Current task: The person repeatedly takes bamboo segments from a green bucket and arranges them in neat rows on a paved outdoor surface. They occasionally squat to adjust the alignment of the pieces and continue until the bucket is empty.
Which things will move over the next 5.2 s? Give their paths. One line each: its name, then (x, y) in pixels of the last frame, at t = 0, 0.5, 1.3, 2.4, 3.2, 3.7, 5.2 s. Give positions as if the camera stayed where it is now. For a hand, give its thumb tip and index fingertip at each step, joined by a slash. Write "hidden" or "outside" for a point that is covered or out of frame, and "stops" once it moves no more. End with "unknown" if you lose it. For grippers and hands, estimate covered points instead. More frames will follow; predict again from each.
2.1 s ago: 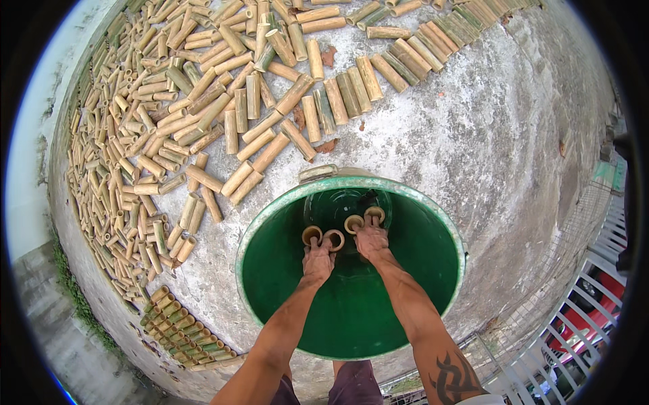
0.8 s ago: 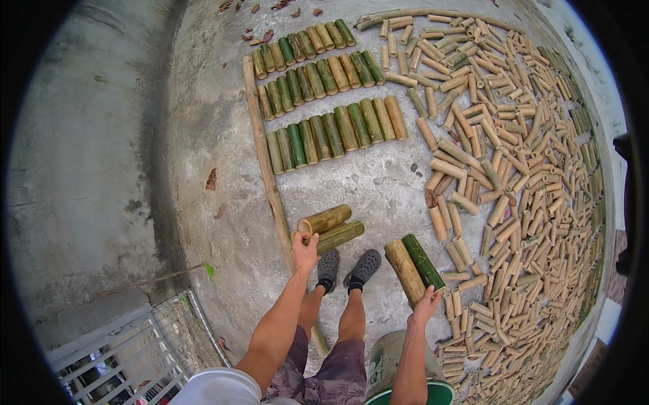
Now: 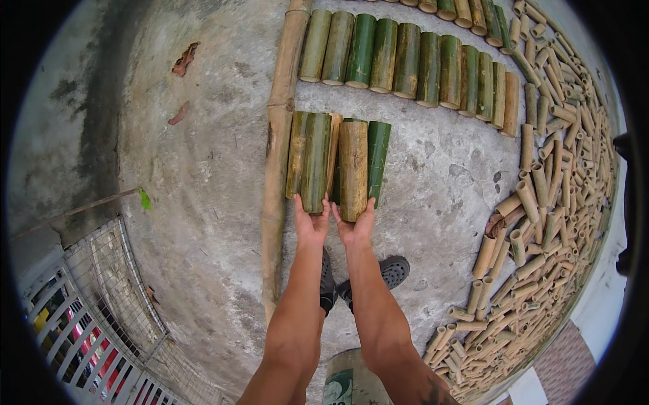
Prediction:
green bucket: (350, 379) (350, 379) (350, 379) (350, 379) (350, 379) (350, 379) outside
tan bamboo segment: (353, 170) (391, 180) (407, 174) (440, 167) (411, 174) (411, 174) hidden
olive-green bamboo segment: (315, 162) (357, 181) (392, 169) (392, 169) (392, 169) (392, 169) hidden
dark green bamboo segment: (372, 169) (345, 158) (345, 158) (345, 158) (345, 158) (345, 158) hidden
left hand: (295, 193)/(307, 190) (354, 218)/(346, 206) (342, 263)/(335, 246) (332, 247)/(328, 235) (375, 276)/(373, 256) (349, 288)/(346, 254) outside
right hand: (375, 198)/(357, 190) (395, 214)/(383, 208) (391, 258)/(399, 243) (421, 193)/(444, 182) (427, 305)/(431, 298) outside outside

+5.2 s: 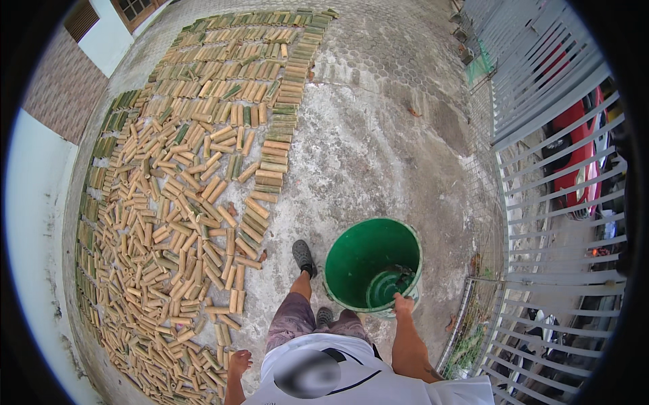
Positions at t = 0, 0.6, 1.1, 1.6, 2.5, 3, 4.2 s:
green bucket: (372, 266) (438, 245) (431, 131) (439, 64) (375, 2) (383, 1) (383, 2)
left hand: (248, 353)/(248, 351) (244, 152)/(242, 154) (283, 96)/(285, 100) (304, 24)/(300, 28) (340, 1)/(338, 4) (327, 16)/(322, 18) (316, 14)/(314, 14)
right hand: (395, 294)/(401, 297) (463, 250)/(458, 256) (438, 92)/(434, 97) (449, 56)/(446, 59) outside outside outside

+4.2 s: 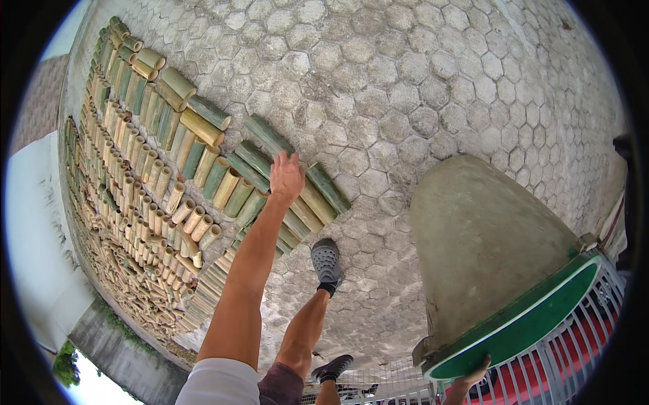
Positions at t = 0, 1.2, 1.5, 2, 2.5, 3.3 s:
green bucket: (502, 268) (530, 217) (591, 232) (588, 276) (597, 314) (614, 265)
left hand: (301, 170)/(297, 156) (257, 327)/(238, 307) (539, 252)/(520, 219) (621, 159)/(612, 139) unknown
right hand: (489, 356)/(483, 348) (511, 303)/(499, 303) (573, 284)/(562, 286) (574, 299)/(570, 295) (602, 307)/(597, 304) (613, 289)/(609, 285)

